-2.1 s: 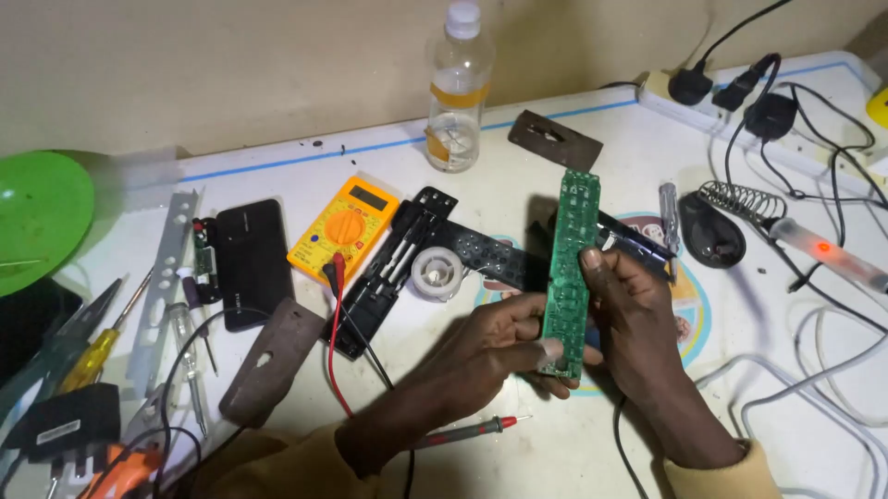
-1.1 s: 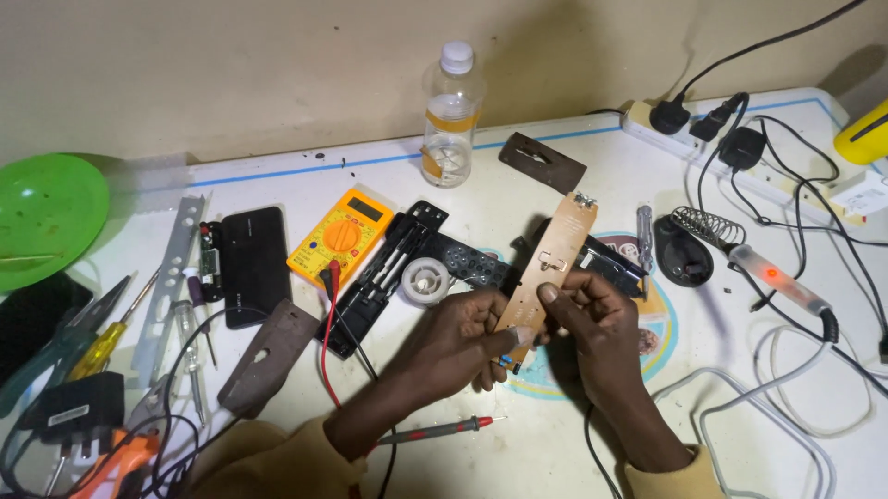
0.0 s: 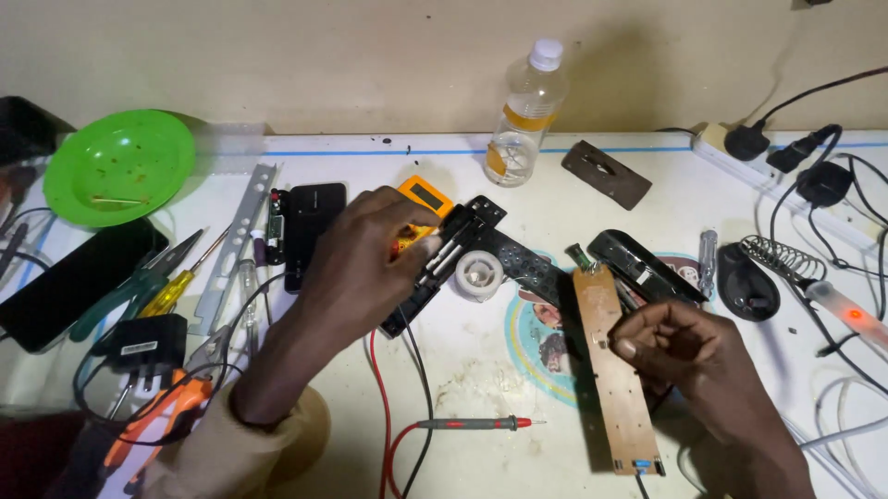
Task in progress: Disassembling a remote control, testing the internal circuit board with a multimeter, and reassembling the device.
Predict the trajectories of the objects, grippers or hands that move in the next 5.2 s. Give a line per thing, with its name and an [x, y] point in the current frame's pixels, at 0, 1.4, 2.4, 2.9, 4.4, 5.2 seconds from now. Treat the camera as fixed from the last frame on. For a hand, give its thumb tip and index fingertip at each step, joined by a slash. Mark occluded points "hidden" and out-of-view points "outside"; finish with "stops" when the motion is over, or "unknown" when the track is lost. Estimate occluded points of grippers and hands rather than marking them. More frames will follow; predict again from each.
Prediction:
long remote control circuit board: [615, 369] [567, 350] stops
red multimeter probe: [479, 423] [484, 336] [459, 332] [465, 350] [491, 319] [497, 327]
black multimeter probe: hidden [653, 310] [656, 397] [543, 412] [589, 354] [574, 365]
left hand: [428, 241]/[436, 223] [518, 366]/[489, 323] [477, 331]/[496, 329] [500, 354]/[509, 345] [514, 313]/[524, 311] [518, 326]/[520, 316]
right hand: [613, 348]/[620, 343] [662, 321]/[660, 324] [657, 422]/[648, 365] [522, 445]/[535, 403] [575, 339]/[572, 329] [546, 335]/[552, 350]

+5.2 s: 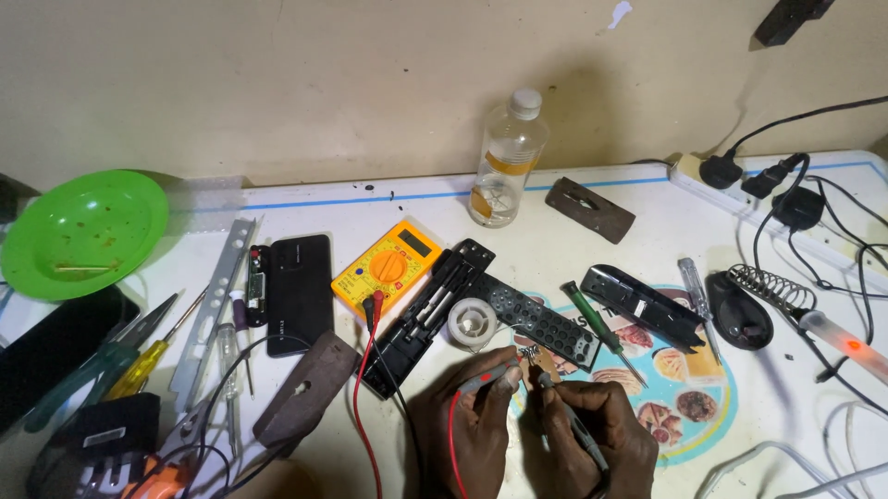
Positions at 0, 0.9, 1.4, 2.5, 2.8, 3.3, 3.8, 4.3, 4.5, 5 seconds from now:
long remote control circuit board: [541, 388] [541, 388] [542, 413] [573, 436] [542, 395] [532, 401] [523, 408] stops
red multimeter probe: [490, 374] [489, 376] [466, 370] [453, 442] [474, 359] [517, 421] [629, 409] [561, 401] stops
black multimeter probe: [573, 420] [578, 420] [572, 423] [616, 419] [589, 422] [532, 456] [496, 416] [470, 386] stops
left hand: [512, 374]/[513, 362] [512, 371]/[518, 356] [491, 366]/[508, 360] [547, 399]/[553, 360] [509, 360]/[503, 326] [521, 415]/[548, 366] [515, 404]/[528, 354] [491, 376]/[503, 349] stops
right hand: [542, 389]/[549, 404] [557, 390]/[556, 401] [534, 411]/[540, 392] [559, 483]/[605, 444] [550, 418]/[550, 393] [548, 435]/[551, 383] [595, 388]/[605, 379] [532, 371]/[542, 388] stops

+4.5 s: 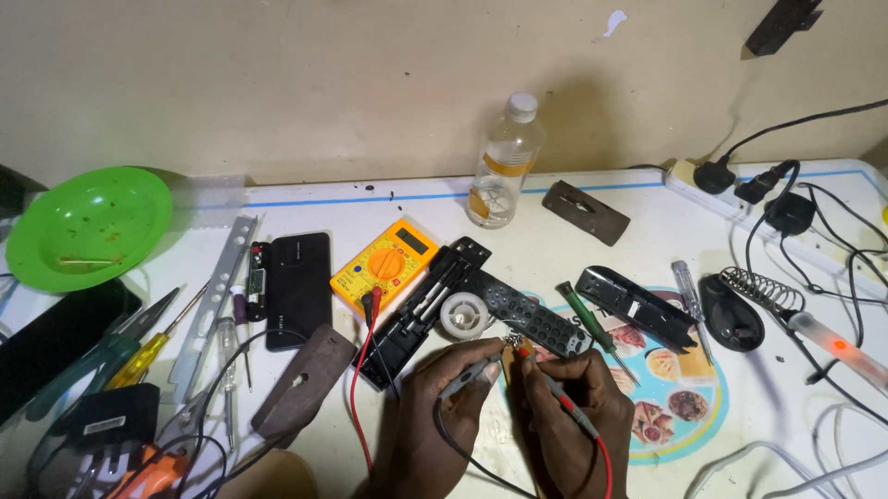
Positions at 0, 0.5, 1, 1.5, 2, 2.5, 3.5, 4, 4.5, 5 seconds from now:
black multimeter probe: [466, 377] [470, 373] [470, 375] [468, 372] [468, 373] [470, 372] [472, 370] [479, 377] stops

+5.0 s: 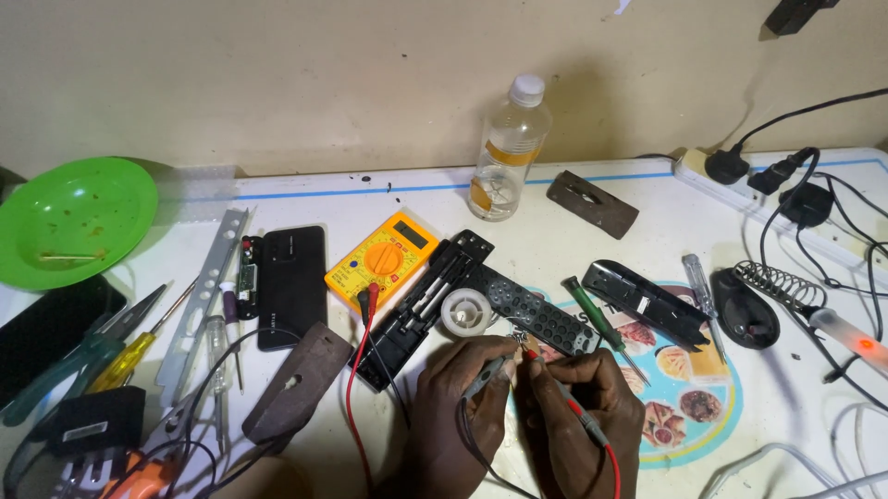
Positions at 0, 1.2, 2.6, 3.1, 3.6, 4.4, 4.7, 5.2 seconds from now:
red multimeter probe: [569, 399] [570, 400] [598, 403] [587, 392] stops
right hand: [532, 359]/[543, 385] [532, 361]/[545, 387] [561, 360]/[578, 381] [546, 356]/[562, 378] [544, 356]/[559, 379] [542, 357]/[558, 381] [542, 359]/[557, 383] [542, 360]/[562, 388]

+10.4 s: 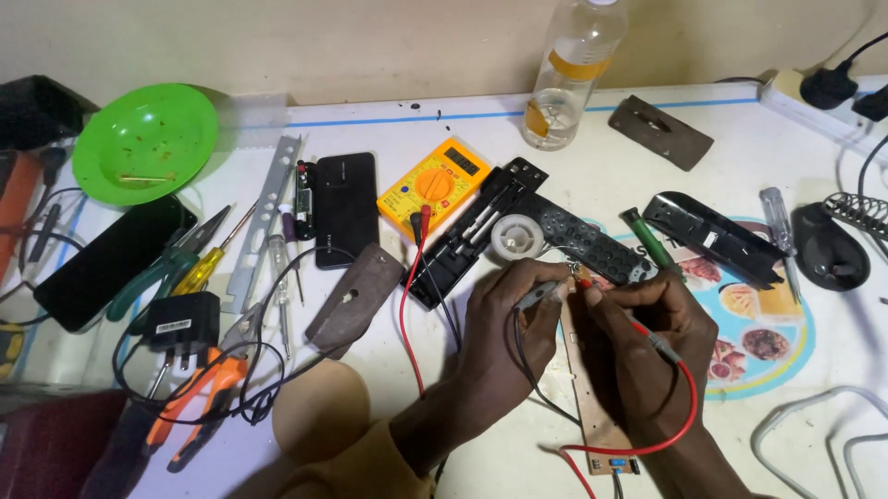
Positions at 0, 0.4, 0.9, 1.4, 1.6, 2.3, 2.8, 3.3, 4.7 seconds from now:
red multimeter probe: [634, 323] [633, 321] [650, 334] [623, 327] stops
right hand: [591, 290]/[613, 311] [589, 291]/[611, 311] [614, 299]/[634, 311] [591, 298]/[601, 315] [591, 296]/[600, 313] [588, 299]/[595, 314] stops

